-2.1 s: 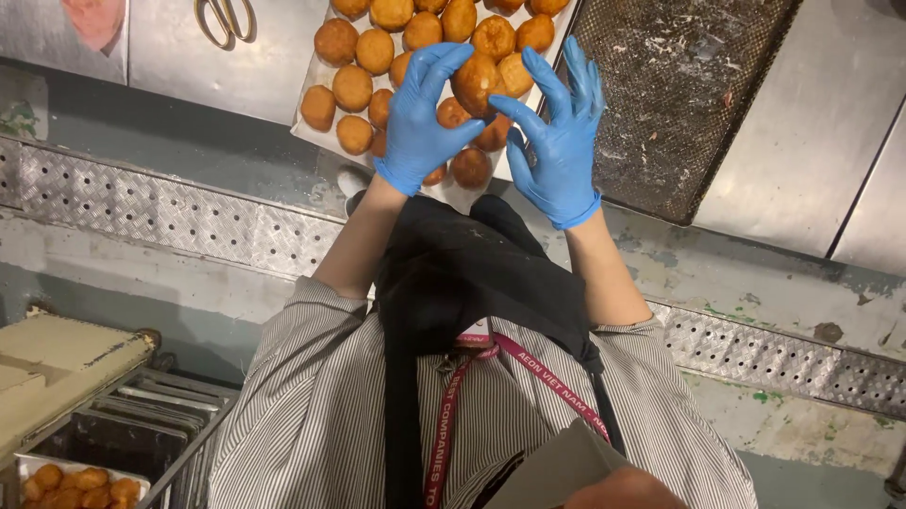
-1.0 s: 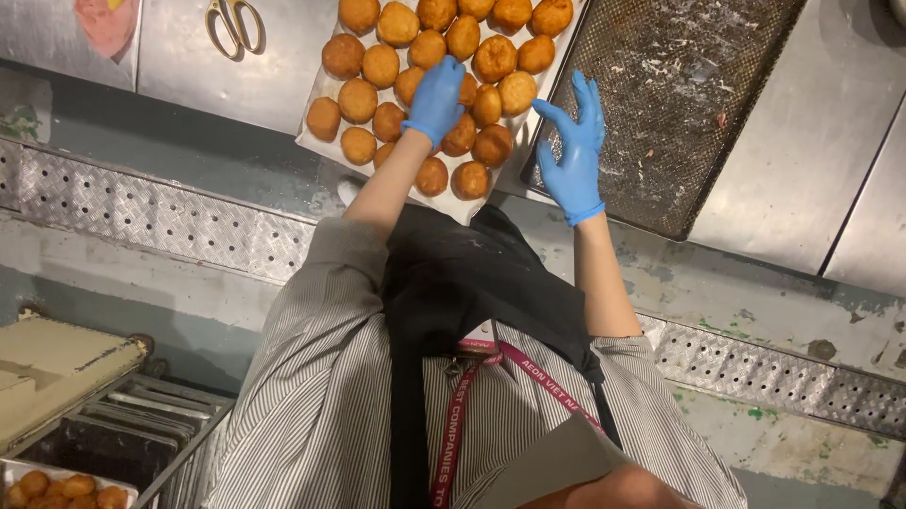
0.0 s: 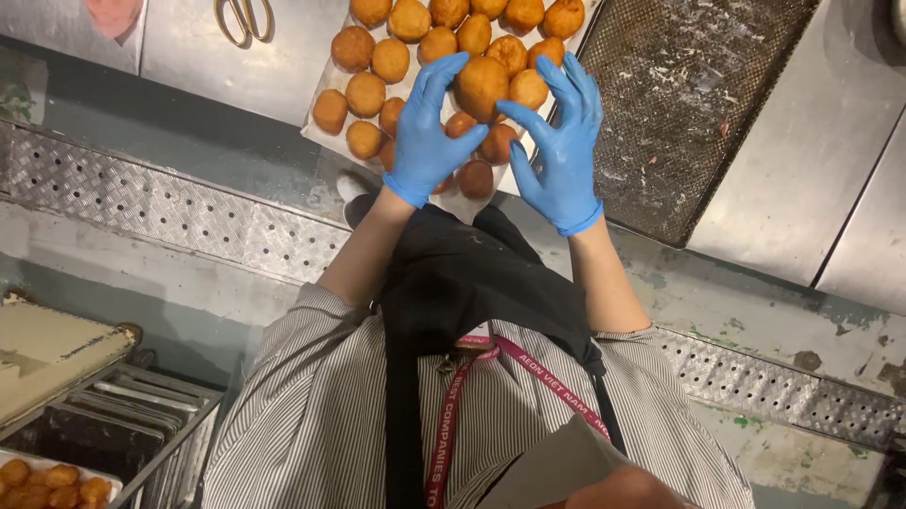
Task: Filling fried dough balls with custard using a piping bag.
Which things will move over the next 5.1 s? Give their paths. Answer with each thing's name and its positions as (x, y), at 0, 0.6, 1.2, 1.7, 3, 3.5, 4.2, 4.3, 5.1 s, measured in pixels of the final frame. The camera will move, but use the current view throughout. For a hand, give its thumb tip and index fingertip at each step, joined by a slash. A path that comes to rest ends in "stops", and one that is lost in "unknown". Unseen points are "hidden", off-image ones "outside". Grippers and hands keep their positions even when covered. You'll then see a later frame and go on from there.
fried dough ball: (481, 86) (474, 92) (428, 87) (426, 110) stops
fried dough ball: (389, 59) (389, 59) (389, 59) (393, 71) (443, 110) (436, 115) (426, 90) stops
fried dough ball: (353, 48) (353, 48) (353, 48) (353, 48) (353, 48) (353, 48) (392, 78) (393, 82) (467, 105)
left hand: (485, 124)/(462, 61) (486, 129)/(467, 79) (438, 106)/(437, 73) (397, 81)/(396, 49) (465, 126)/(448, 78) (445, 115)/(439, 91) (387, 102)/(395, 57) (386, 97)/(399, 60) (477, 123)/(464, 78)
right hand: (512, 137)/(501, 106) (502, 142)/(486, 115) (510, 152)/(494, 112) (517, 154)/(516, 109) (469, 163)/(447, 140) (464, 147)/(451, 124) (492, 147)/(495, 101) (482, 145)/(482, 100) (496, 150)/(491, 116)

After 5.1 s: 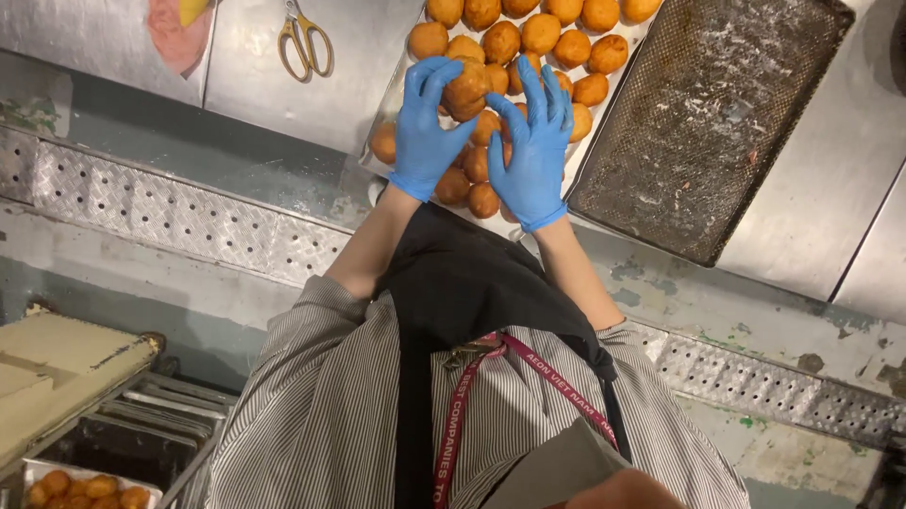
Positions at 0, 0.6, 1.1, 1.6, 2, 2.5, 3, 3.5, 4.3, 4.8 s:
fried dough ball: (464, 88) (467, 134) (384, 71) (417, 48) stops
fried dough ball: (428, 40) (428, 40) (428, 40) (385, 13) (436, 83) (468, 88) (474, 58) outside stops
fried dough ball: (464, 51) (464, 51) (464, 51) (464, 51) (464, 51) (464, 51) (464, 51) (464, 51) outside (526, 4)
left hand: (475, 107)/(461, 62) (467, 137)/(455, 107) (394, 82)/(385, 46) (405, 45)/outside (475, 126)/(458, 45) (503, 103)/(484, 51) (474, 84)/(481, 52) (430, 22)/outside (478, 23)/outside (529, 88)/outside
right hand: (494, 134)/(489, 99) (487, 164)/(467, 148) (481, 142)/(476, 93) (490, 151)/(491, 108) (487, 140)/(467, 98) (519, 136)/(488, 105) (516, 123)/(491, 76) (569, 117)/(571, 66) (601, 109)/(608, 59) (555, 86)/(563, 65)

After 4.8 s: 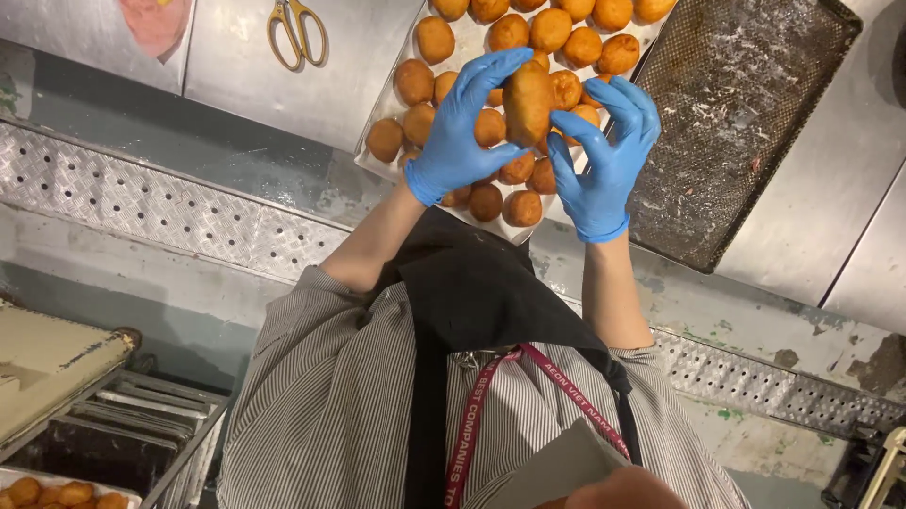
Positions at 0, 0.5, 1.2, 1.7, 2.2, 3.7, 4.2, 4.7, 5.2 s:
fried dough ball: (527, 103) (556, 138) (532, 120) (514, 124) (475, 37) (489, 67) stops
fried dough ball: (496, 79) (496, 79) (496, 79) (496, 79) (496, 79) (548, 126) (554, 148) (550, 131) (519, 170)
left hand: (525, 135)/(519, 59) (550, 184)/(555, 86) (537, 151)/(542, 94) (510, 136)/(529, 92) (473, 39)/(482, 12) (543, 155)/(543, 108) (551, 189)/(577, 125) (543, 156)/(555, 101) (519, 188)/(529, 149)
right hand: (549, 134)/(557, 120) (546, 166)/(582, 113) (534, 166)/(551, 142) (544, 146)/(530, 135) (568, 161)/(571, 114) (575, 171)/(589, 130) (560, 168)/(590, 146) (533, 184)/(552, 145) (531, 194)/(526, 178)

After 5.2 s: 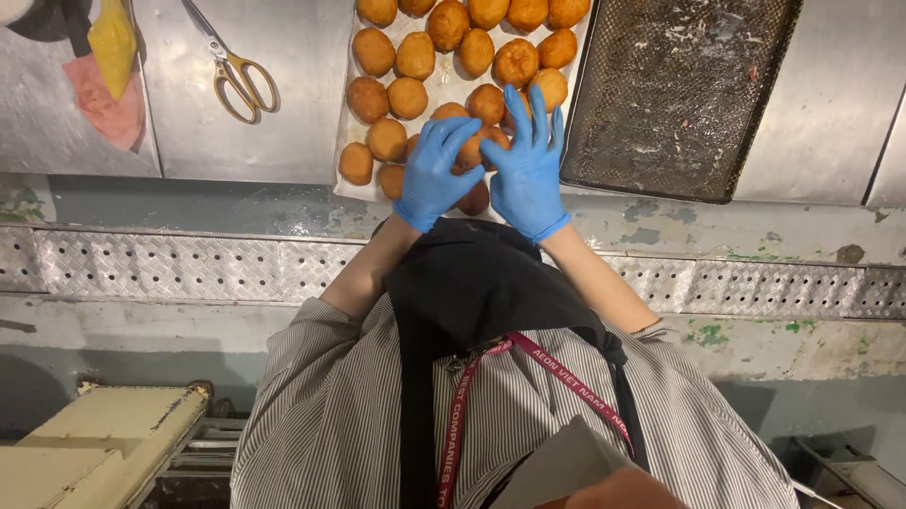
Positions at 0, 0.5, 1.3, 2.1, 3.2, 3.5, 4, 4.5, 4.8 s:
fried dough ball: (473, 146) (454, 72) (470, 91) stops
fried dough ball: (476, 51) (476, 51) (528, 91) (542, 93) (524, 107) (512, 142) (513, 133) (481, 57) (496, 59)
left hand: (481, 162)/(473, 122) (451, 82)/(460, 54) (530, 123)/(537, 64) (550, 135)/(541, 57) (506, 139)/(513, 89) (501, 166)/(504, 123) (495, 153)/(514, 132) (471, 61)/(485, 35) (497, 56)/(520, 39)
right hand: (496, 164)/(485, 151) (542, 142)/(543, 90) (546, 143)/(550, 98) (553, 135)/(550, 95) (520, 153)/(523, 125) (528, 179)/(510, 153) (519, 161)/(505, 131) (585, 170)/(589, 128) (586, 163)/(592, 121)

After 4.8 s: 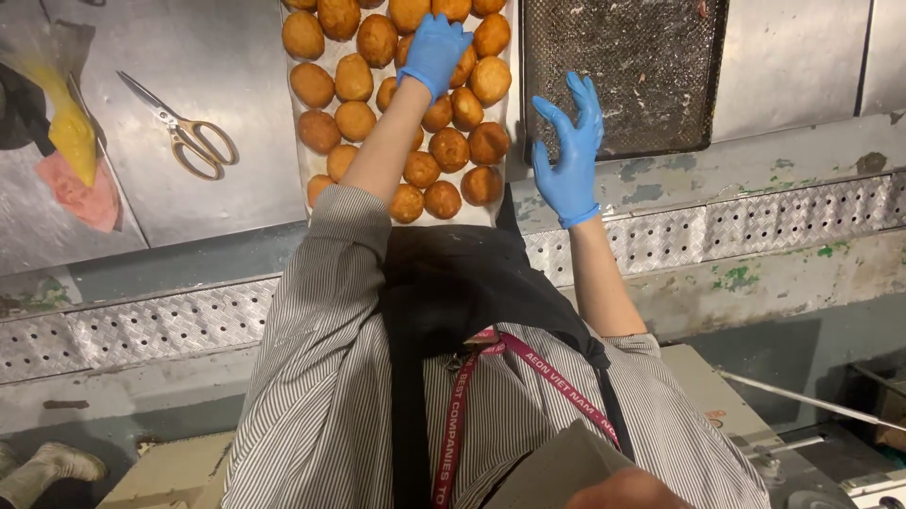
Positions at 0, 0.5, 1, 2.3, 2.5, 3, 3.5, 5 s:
cracked fried dough ball: (459, 64) (478, 102) (471, 129) hidden hidden hidden (461, 103) (461, 103)
fried dough ball: (491, 35) (491, 35) (491, 35) (519, 58) (514, 97) (487, 96) (490, 127) (502, 80)
fried dough ball: (496, 11) (496, 11) (496, 11) (496, 11) (496, 11) (496, 11) (496, 11) (508, 115)
left hand: (445, 49)/(463, 27) (474, 133)/(465, 71) (472, 135)/(465, 86) (506, 74)/(523, 39) (515, 122)/(508, 75) (497, 120)/(479, 78) (496, 138)/(494, 114) (502, 130)/(498, 89)
right hand: (542, 143)/(536, 101) (510, 139)/(488, 108) (516, 128)/(487, 112) (562, 163)/(567, 118) (536, 156)/(527, 114) (530, 149)/(506, 102) (534, 135)/(511, 116) (525, 156)/(500, 121)

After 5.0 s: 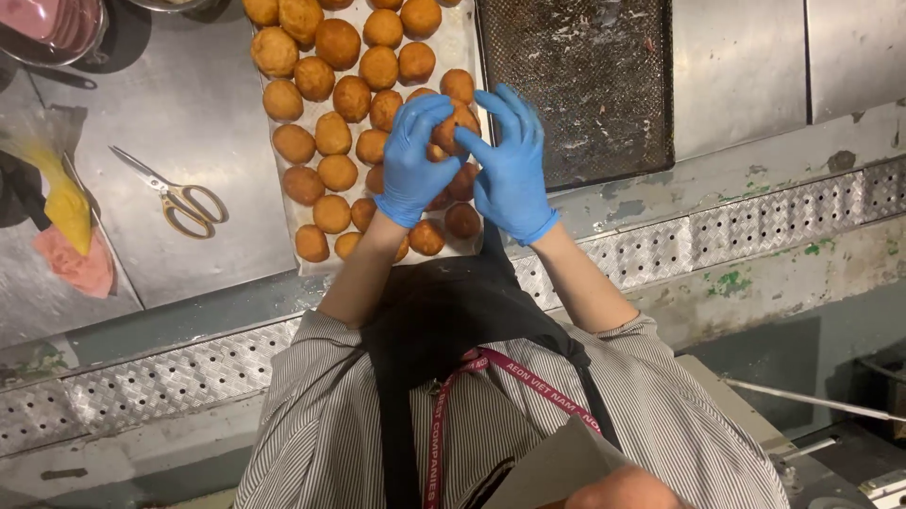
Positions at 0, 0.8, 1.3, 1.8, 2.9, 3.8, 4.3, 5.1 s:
fried dough ball: (456, 130) (430, 59) stops
fried dough ball: (415, 62) (423, 89) (428, 105) (414, 132) (389, 79) stops
fried dough ball: (378, 66) (378, 66) (378, 66) (378, 66) (364, 88) (388, 134) (425, 150) (372, 83)
fried dough ball: (337, 42) (337, 42) (337, 42) (337, 42) (337, 42) (337, 42) (337, 42) (348, 61)
left hand: (459, 146)/(447, 108) (427, 75)/(422, 40) (448, 126)/(426, 77) (442, 146)/(419, 107) (380, 103)/(367, 58) (414, 155)/(393, 116) (438, 161)/(437, 138) (365, 76)/(341, 41)
right hand: (485, 167)/(455, 138) (532, 174)/(527, 128) (486, 159)/(468, 121) (468, 158)/(431, 130) (508, 164)/(505, 106) (458, 159)/(415, 138) (464, 180)/(436, 144) (501, 171)/(490, 127)

